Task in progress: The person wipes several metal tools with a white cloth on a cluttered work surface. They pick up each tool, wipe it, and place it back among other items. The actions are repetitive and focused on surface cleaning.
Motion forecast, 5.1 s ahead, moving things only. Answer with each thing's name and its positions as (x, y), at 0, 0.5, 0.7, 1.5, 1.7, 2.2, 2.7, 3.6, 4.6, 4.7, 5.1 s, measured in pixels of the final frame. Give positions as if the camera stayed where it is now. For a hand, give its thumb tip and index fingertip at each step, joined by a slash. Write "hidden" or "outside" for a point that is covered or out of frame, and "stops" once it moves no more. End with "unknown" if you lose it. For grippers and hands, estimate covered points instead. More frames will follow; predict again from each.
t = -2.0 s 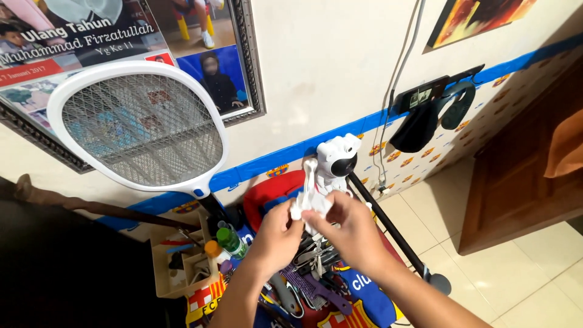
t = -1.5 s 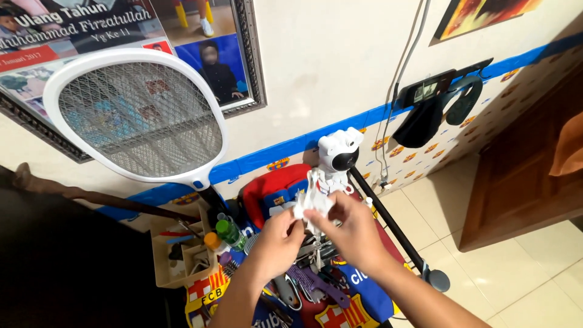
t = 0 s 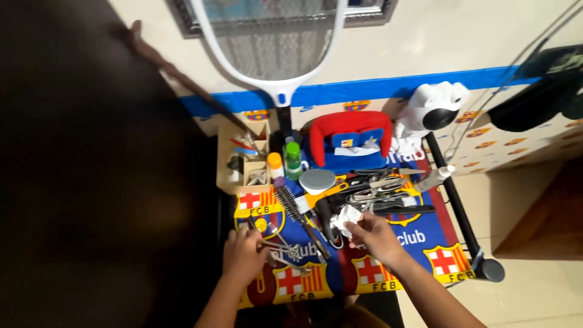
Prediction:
crumpled white cloth: (345, 219) (342, 225) (351, 223) (384, 225) (384, 225) (384, 225) (384, 225) (384, 225) (414, 179) (406, 172) (379, 161)
small clear spray bottle with white nozzle: (435, 179) (435, 179) (435, 179) (435, 187) (446, 181) (469, 172) (443, 169) (434, 191) (439, 194) stops
slim metal tool with leaf-shaped blade: hidden hidden hidden (381, 175) (403, 163) (422, 167) (419, 170) (386, 173) (376, 200) (379, 201) (364, 178)
left hand: (265, 250)/(259, 245) (256, 242)/(261, 236) (255, 241)/(261, 240) (369, 191)/(369, 192) (390, 178)/(388, 181) (416, 175)/(414, 178) (418, 176)/(415, 178) (374, 185)/(375, 187) (365, 198)/(365, 197) (367, 199)/(367, 197) (360, 190)/(363, 187)
right hand: (348, 226)/(349, 229) (346, 230)/(352, 237) (354, 229)/(357, 236) (422, 187)/(435, 182) (444, 183)/(453, 169) (465, 180)/(462, 148) (445, 182)/(447, 151) (430, 193)/(433, 184) (407, 188)/(414, 175) (403, 182)/(402, 171) (372, 184)/(371, 169)

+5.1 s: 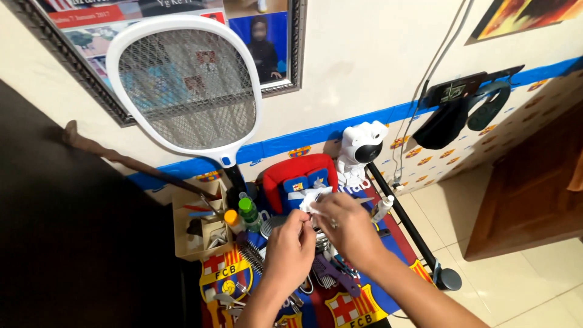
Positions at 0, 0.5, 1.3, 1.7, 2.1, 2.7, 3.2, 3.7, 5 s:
crumpled white cloth: (314, 200) (312, 196) (307, 189) (305, 187) (319, 153) (373, 86) (434, 70) (440, 61) (461, 97)
slim metal tool with leaf-shaped blade: (310, 216) (307, 211) (306, 196) (307, 192) (307, 161) (345, 118) (381, 107) (384, 103) (390, 128)
left hand: (308, 228)/(310, 224) (303, 225)/(305, 224) (294, 220)/(295, 208) (290, 208)/(293, 206) (312, 180)/(305, 174) (337, 140)/(346, 143) (370, 130)/(376, 129) (374, 125)/(383, 124) (376, 150)/(387, 154)
right hand: (316, 220)/(312, 207) (316, 215)/(310, 202) (314, 196)/(312, 188) (311, 203)/(308, 196) (319, 161)/(320, 153) (364, 107)/(355, 88) (411, 80)/(410, 68) (412, 99)/(408, 72) (428, 120)/(421, 107)

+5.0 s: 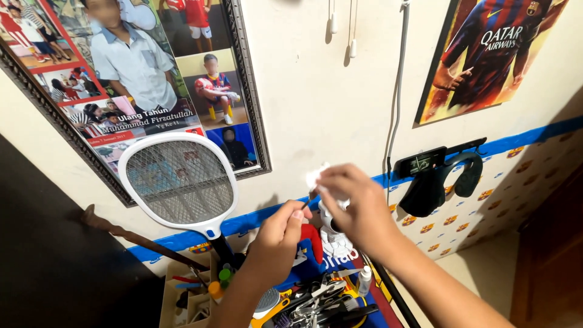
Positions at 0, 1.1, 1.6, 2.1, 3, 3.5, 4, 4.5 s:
crumpled white cloth: (318, 179) (314, 189) (319, 186) (309, 196) (310, 207) (314, 200) (346, 197) (329, 213)
slim metal tool with leaf-shaped blade: (309, 199) (301, 211) (306, 207) (302, 216) (302, 217) (305, 216) (314, 217) (312, 222)
left hand: (296, 216)/(311, 219) (289, 222)/(303, 228) (290, 223)/(306, 232) (290, 225)/(306, 231) (298, 229)/(301, 225) (298, 234)/(301, 235) (302, 241)/(305, 245) (304, 240)/(303, 246)
right hand: (322, 193)/(317, 184) (314, 205)/(308, 196) (323, 197)/(316, 185) (313, 207)/(308, 198) (311, 219)/(308, 212) (315, 211)/(311, 205) (339, 198)/(340, 194) (326, 214)/(325, 207)

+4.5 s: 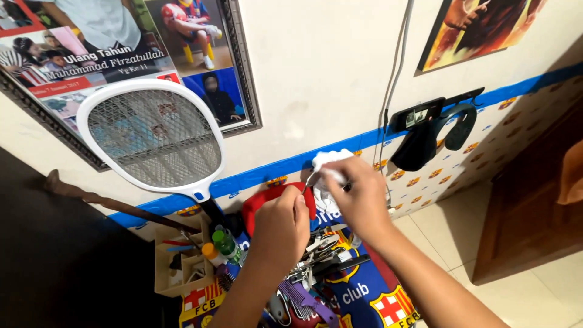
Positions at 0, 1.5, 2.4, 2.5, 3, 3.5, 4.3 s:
crumpled white cloth: (328, 173) (345, 245) (283, 285) (279, 287) (279, 291) (347, 260) (356, 237)
small clear spray bottle with white nozzle: (356, 241) (356, 241) (356, 241) (356, 241) (356, 241) (356, 241) (346, 220)
slim metal tool with leaf-shaped blade: (309, 183) (299, 257) hidden hidden hidden hidden hidden
flat silver metal nail file: hidden hidden hidden hidden (220, 324) (259, 248) (300, 210)
left hand: (300, 203)/(300, 209) (287, 256)/(295, 262) outside outside (226, 327)/(227, 326) (256, 251)/(264, 257) (297, 229)/(307, 220)
right hand: (325, 175)/(324, 167) (343, 244)/(341, 241) (290, 280)/(285, 276) (285, 284)/(282, 281) (284, 289)/(281, 281) (354, 247)/(348, 247) (357, 214)/(347, 211)

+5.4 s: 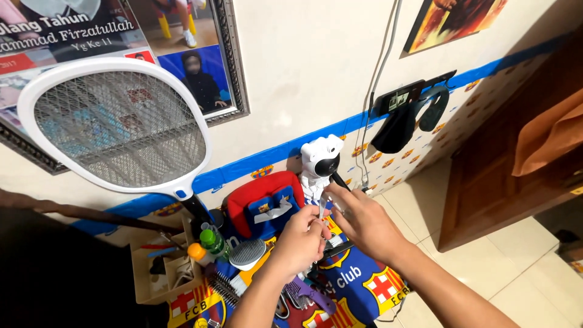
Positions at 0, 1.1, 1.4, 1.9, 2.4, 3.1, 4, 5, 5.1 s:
crumpled white cloth: hidden hidden hidden hidden (356, 196) (351, 188) (339, 193) (330, 186) (325, 186)
small clear spray bottle with white nozzle: (335, 204) (356, 223) (347, 213) stops
flat silver metal nail file: (322, 208) (312, 215) (301, 219) (311, 204) (326, 197) (328, 200) (328, 205) (318, 199) (316, 206)
left hand: (321, 226)/(331, 213) (311, 235)/(322, 226) (299, 239)/(307, 230) (313, 221)/(318, 213) (324, 216)/(328, 212) (326, 221)/(328, 215) (325, 221)/(328, 215) (316, 220)/(317, 217) (314, 224)/(316, 219)
right hand: (336, 213)/(329, 188) (352, 206)/(346, 200) (345, 207)/(344, 203) (350, 214)/(356, 198) (357, 189)/(346, 172) (343, 185)/(342, 181) (337, 190)/(342, 186) (335, 189)/(331, 180) (329, 193)/(330, 187)

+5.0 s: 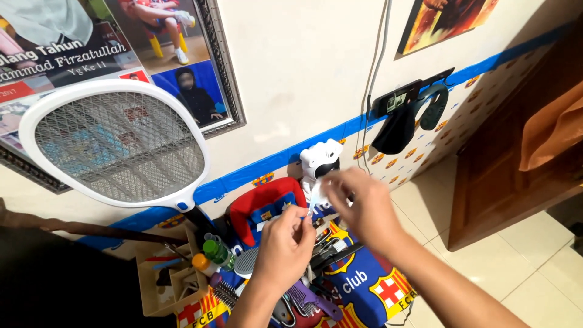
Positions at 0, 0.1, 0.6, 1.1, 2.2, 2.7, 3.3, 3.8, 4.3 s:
crumpled white cloth: (322, 190) (317, 189) (314, 189) (314, 185) (340, 181) (324, 186) (324, 179) (306, 188) (314, 171)
flat silver metal nail file: (312, 202) (310, 209) (308, 210) (306, 205) (309, 198) (309, 195) (308, 196) (311, 188) (305, 190)
left hand: (310, 223)/(312, 220) (309, 228)/(310, 223) (304, 227)/(305, 201) (300, 229)/(296, 214) (295, 219)/(301, 213) (297, 219)/(306, 209) (301, 215)/(308, 208) (301, 212)/(307, 202) (297, 204)/(305, 198)
right hand: (328, 192)/(323, 183) (321, 196)/(323, 190) (320, 188)/(323, 185) (315, 191)/(319, 190) (347, 178)/(340, 173) (324, 188)/(327, 191) (326, 177)/(326, 175) (314, 196)/(314, 194) (316, 175)/(320, 175)

